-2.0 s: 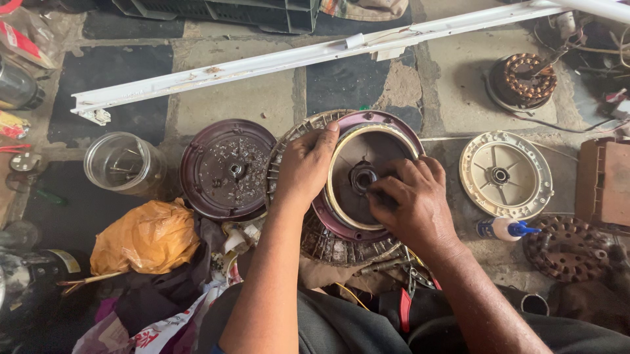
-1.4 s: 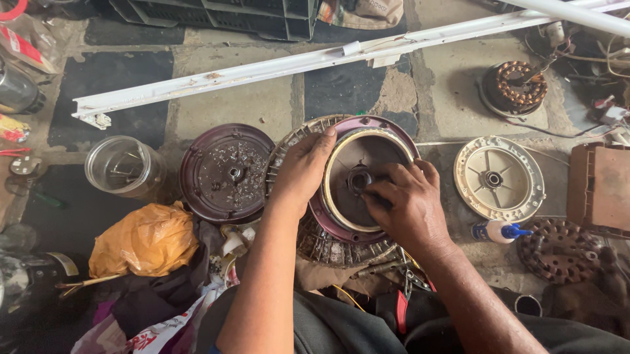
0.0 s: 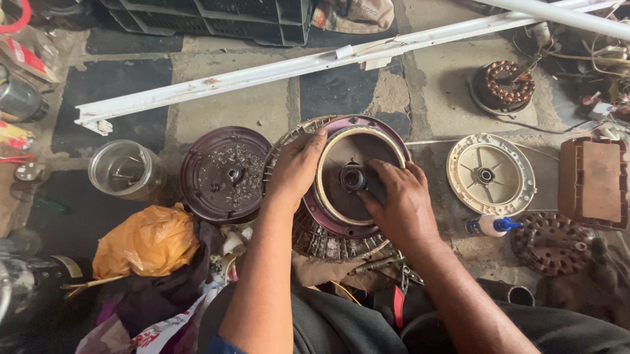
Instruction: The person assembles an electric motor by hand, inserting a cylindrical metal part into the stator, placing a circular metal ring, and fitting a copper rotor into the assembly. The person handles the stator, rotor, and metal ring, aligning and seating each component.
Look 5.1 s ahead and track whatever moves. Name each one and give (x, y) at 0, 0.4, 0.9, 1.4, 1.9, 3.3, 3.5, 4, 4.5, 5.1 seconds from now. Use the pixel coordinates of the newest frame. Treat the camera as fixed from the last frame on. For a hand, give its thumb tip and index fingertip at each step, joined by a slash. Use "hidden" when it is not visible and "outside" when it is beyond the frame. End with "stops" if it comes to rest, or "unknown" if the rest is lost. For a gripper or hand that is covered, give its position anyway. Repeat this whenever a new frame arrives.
right hand: (363, 193)/(371, 164) (394, 189)/(397, 167) (356, 196)/(360, 163) (348, 189)/(377, 172) (355, 196)/(369, 165) (354, 195)/(371, 173) stops

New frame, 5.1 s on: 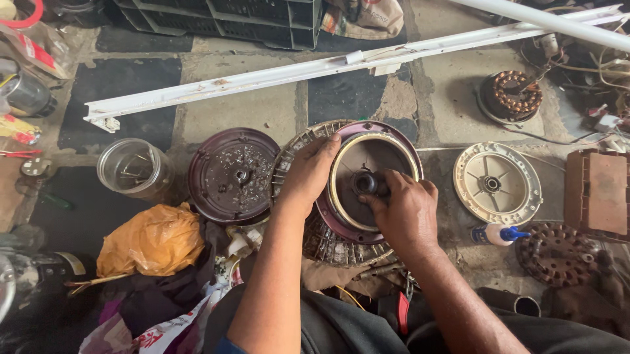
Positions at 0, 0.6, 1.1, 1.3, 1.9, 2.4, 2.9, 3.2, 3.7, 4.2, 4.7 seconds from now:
left hand: (337, 136)/(345, 141) (336, 137)/(344, 144) (350, 154)/(345, 148) (345, 156)/(340, 147) (336, 160)/(332, 143) (343, 159)/(341, 151) (347, 158)/(344, 149) (348, 159)/(346, 148) (346, 158)/(342, 153) stops
right hand: (362, 199)/(380, 177) (361, 199)/(379, 174) (384, 195)/(405, 161) (406, 185)/(426, 159) (392, 186)/(431, 144) (360, 201)/(373, 169) (361, 198)/(377, 172) (362, 200)/(370, 172) (472, 238)/(485, 216) (418, 245)/(420, 227) (415, 249)/(416, 231)

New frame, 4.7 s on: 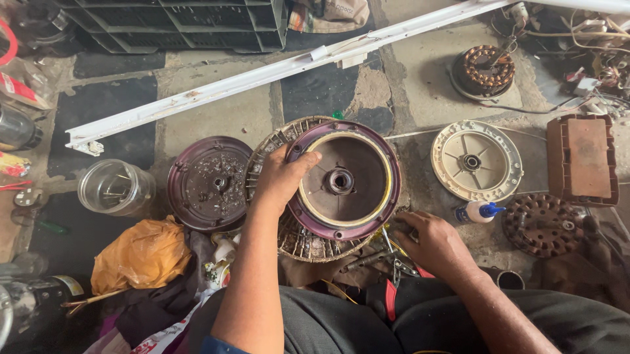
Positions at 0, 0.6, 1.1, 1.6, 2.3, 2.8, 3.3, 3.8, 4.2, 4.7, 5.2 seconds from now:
left hand: (317, 155)/(314, 151) (329, 157)/(325, 142) (334, 154)/(329, 138) (333, 154)/(327, 140) stops
right hand: (397, 236)/(398, 218) (383, 209)/(395, 178) (345, 194)/(356, 164) (340, 187)/(364, 160) (336, 191)/(363, 177) (335, 191)/(366, 183) (334, 192)/(363, 180) (335, 191)/(359, 174) (337, 193)/(358, 173) (333, 190)/(366, 179) (339, 195)/(358, 164)

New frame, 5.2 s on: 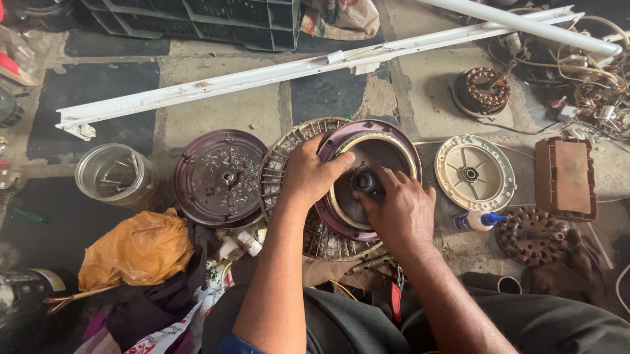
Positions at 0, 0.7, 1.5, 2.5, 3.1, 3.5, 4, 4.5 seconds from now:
purple motor housing with cream ring: (369, 179) (369, 179) (367, 181) (377, 172) (360, 165) (355, 169) stops
small round container: hidden hidden hidden (564, 252) (501, 249) (508, 231) (457, 194) hidden
left hand: (350, 156)/(345, 145) (351, 156)/(346, 142) (347, 137)/(344, 145) (328, 126)/(338, 134) (310, 126)/(307, 143) (330, 146)/(303, 140) (334, 153)/(311, 138) (317, 146)/(308, 138)
right hand: (355, 196)/(375, 167) (359, 197)/(373, 167) (393, 188)/(413, 156) (578, 237)/(559, 238) (489, 251)/(499, 242) (475, 226)/(489, 218) (445, 204)/(463, 192) (446, 231)/(446, 211)

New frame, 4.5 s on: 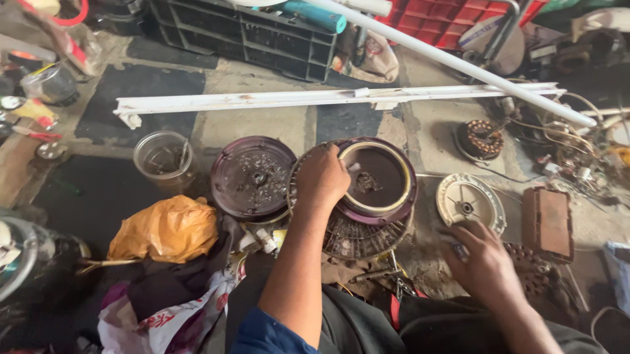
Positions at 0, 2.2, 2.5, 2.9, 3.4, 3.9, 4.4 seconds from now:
purple round motor cover: (255, 177) (255, 177) (257, 177) (256, 183) (247, 167) (410, 236) (415, 237)
left hand: (341, 161)/(333, 153) (226, 198)/(212, 193) (228, 190)/(212, 193) (217, 186)/(205, 183) (198, 192)/(188, 191) (360, 229)/(350, 229) (362, 237)/(355, 231)

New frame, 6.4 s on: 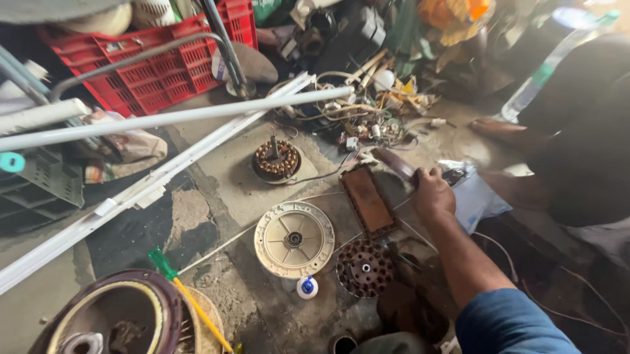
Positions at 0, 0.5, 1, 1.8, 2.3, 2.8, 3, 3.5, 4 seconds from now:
purple motor housing with cream ring: (103, 323) (103, 323) (103, 323) (103, 323) (149, 308) (198, 277) (216, 262) (204, 270) (236, 223)
purple round motor cover: (396, 165) (440, 137) (292, 264) outside outside outside outside outside (167, 306)
round wire fan grille: (197, 325) (197, 325) (197, 325) (197, 325) (187, 323) (214, 299) (228, 289) (208, 306) (208, 306)
right hand: (419, 187)/(419, 165) (445, 168)/(442, 156) (337, 287)/(331, 287) (190, 303)/(202, 291) (210, 290)/(215, 271) (261, 248)/(250, 247) (281, 241)/(270, 245) (246, 254)/(267, 240) (287, 210)/(295, 197)

